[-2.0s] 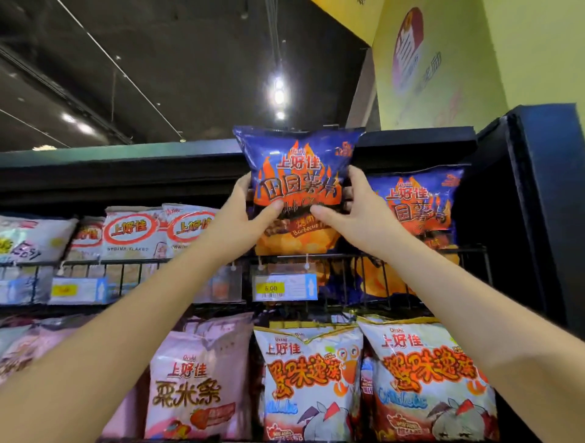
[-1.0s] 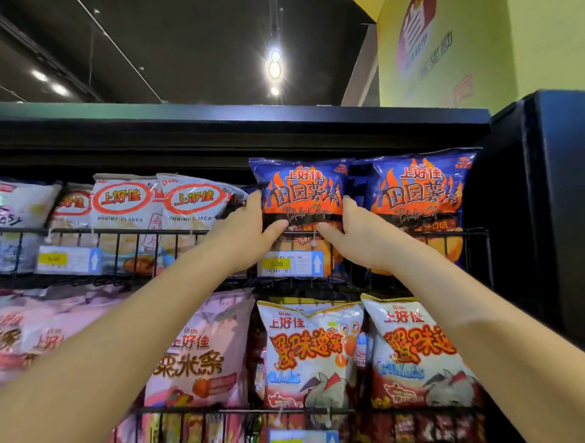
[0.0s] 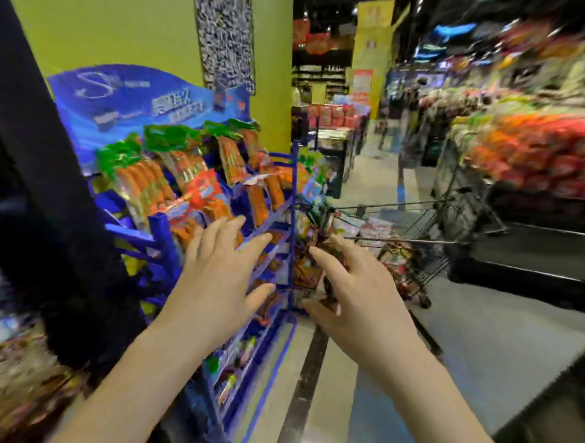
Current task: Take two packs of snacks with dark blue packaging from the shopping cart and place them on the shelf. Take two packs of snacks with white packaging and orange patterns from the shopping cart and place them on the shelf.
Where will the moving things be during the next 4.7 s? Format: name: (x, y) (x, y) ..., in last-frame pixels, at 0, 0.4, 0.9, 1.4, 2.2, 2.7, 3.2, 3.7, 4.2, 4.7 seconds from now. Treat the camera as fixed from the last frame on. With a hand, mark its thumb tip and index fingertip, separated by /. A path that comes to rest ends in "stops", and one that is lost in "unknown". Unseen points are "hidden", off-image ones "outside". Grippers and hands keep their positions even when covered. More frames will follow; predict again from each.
white and orange shrimp flakes bag: hidden (371, 246) (371, 246) (371, 246) (371, 246) (371, 246) (368, 254) (372, 242) (370, 227) (365, 217)
left hand: (270, 295)/(264, 240) (421, 261)/(415, 222) (414, 239)/(410, 218) (379, 212)/(378, 202) (380, 213)/(377, 208) (373, 226)/(365, 223) (364, 250)/(358, 250) (373, 242)/(366, 240) (371, 224)/(363, 225) (366, 210)/(356, 218)
right hand: (303, 304)/(313, 251) (440, 276)/(448, 240) (436, 247)/(441, 225) (394, 217)/(397, 206) (393, 211)/(393, 206) (388, 221)/(388, 217) (390, 227)/(392, 226) (394, 226)/(396, 226) (395, 225)/(398, 226) (383, 231)/(387, 231)

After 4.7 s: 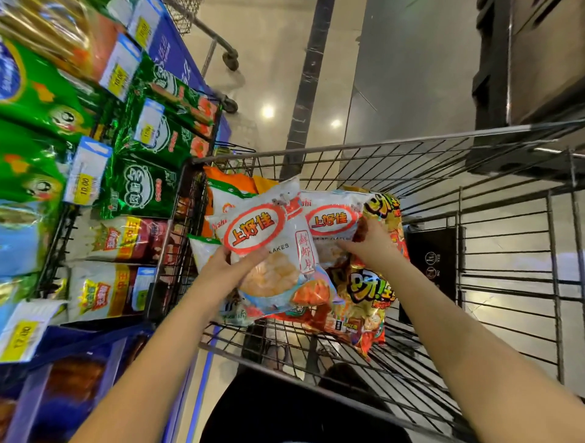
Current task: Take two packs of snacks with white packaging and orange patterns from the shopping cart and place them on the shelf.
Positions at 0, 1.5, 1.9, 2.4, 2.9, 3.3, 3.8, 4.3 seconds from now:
white and orange shrimp flakes bag: (271, 253) (234, 251) (216, 287) outside outside hidden hidden hidden
white and orange shrimp flakes bag: (331, 230) (387, 253) (390, 267) (344, 336) outside outside hidden hidden
left hand: (267, 250)/(253, 236) (202, 235)/(218, 191) (172, 275)/(201, 225) outside/(161, 423) unknown
right hand: (337, 244)/(350, 222) (392, 267)/(398, 229) (401, 267)/(398, 236) (362, 362)/(347, 273) outside unknown

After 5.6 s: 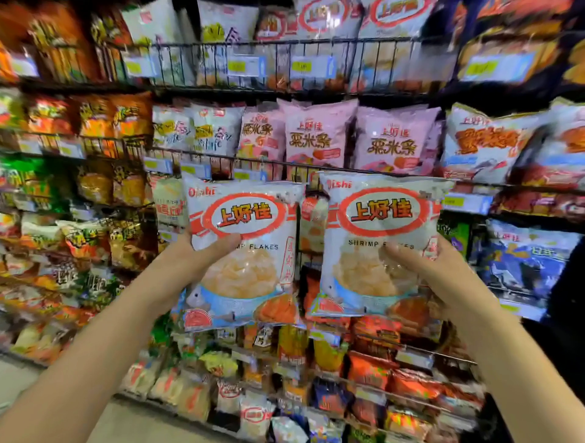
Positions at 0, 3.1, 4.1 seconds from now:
white and orange shrimp flakes bag: (243, 253) (230, 24) outside
white and orange shrimp flakes bag: (379, 245) (306, 30) (311, 25)
left hand: (242, 237)/(231, 216) (215, 8)/(221, 5) outside
right hand: (387, 249)/(389, 230) (308, 35)/(333, 28) outside

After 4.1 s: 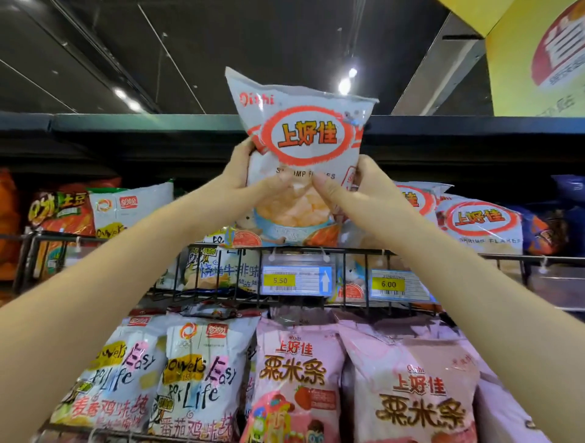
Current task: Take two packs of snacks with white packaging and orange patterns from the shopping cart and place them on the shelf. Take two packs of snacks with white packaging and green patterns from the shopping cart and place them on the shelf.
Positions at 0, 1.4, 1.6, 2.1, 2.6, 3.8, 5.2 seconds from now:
white and orange shrimp flakes bag: (297, 164) (300, 236) (300, 234) (302, 230) (302, 230) hidden hidden
left hand: (290, 177)/(268, 137) (294, 216)/(274, 221) (288, 218)/(264, 214) (296, 263)/(278, 224) outside/(549, 421) unknown
right hand: (315, 176)/(331, 164) (310, 225)/(333, 235) (312, 226)/(338, 244) (342, 274)/(354, 227) outside unknown

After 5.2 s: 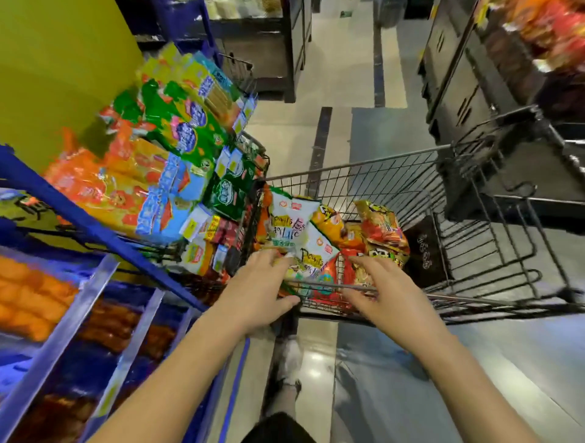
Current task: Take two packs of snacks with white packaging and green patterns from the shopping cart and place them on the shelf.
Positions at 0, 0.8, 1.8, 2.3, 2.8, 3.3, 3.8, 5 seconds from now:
white and green snack bag: (311, 258) (311, 258) (307, 247) (265, 229) (257, 228) (269, 221) (290, 209) outside
white and green snack bag: (289, 220) (289, 220) (289, 220) (289, 220) (296, 222) (326, 226) (362, 215) (260, 373)
left hand: (301, 295)/(295, 254) (297, 246)/(293, 223) (309, 260)/(291, 248) (275, 234)/(263, 230) (260, 237)/(251, 230) (273, 225)/(266, 224) (286, 197)/(281, 212) outside
right hand: (343, 288)/(350, 253) (324, 237)/(332, 223) (331, 236)/(337, 225) (307, 231)/(318, 225) (285, 233)/(292, 227) (319, 224)/(331, 223) (362, 201)/(374, 204) (257, 368)/(237, 327)

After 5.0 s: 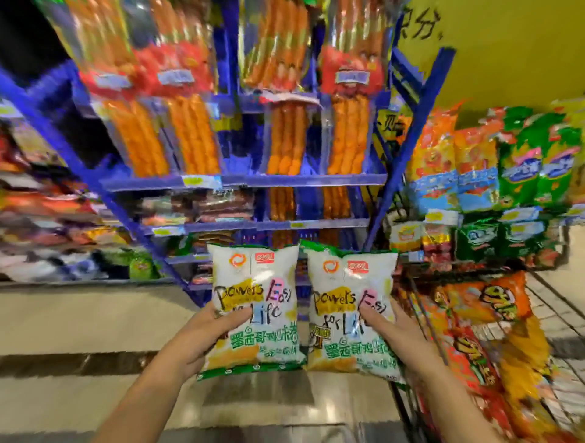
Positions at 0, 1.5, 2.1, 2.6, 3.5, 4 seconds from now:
white and green snack bag: (253, 309) outside outside outside outside outside
white and green snack bag: (352, 311) outside outside outside outside outside
left hand: (251, 308)/(251, 292) outside outside outside outside outside
right hand: (362, 301)/(378, 278) outside outside outside outside unknown

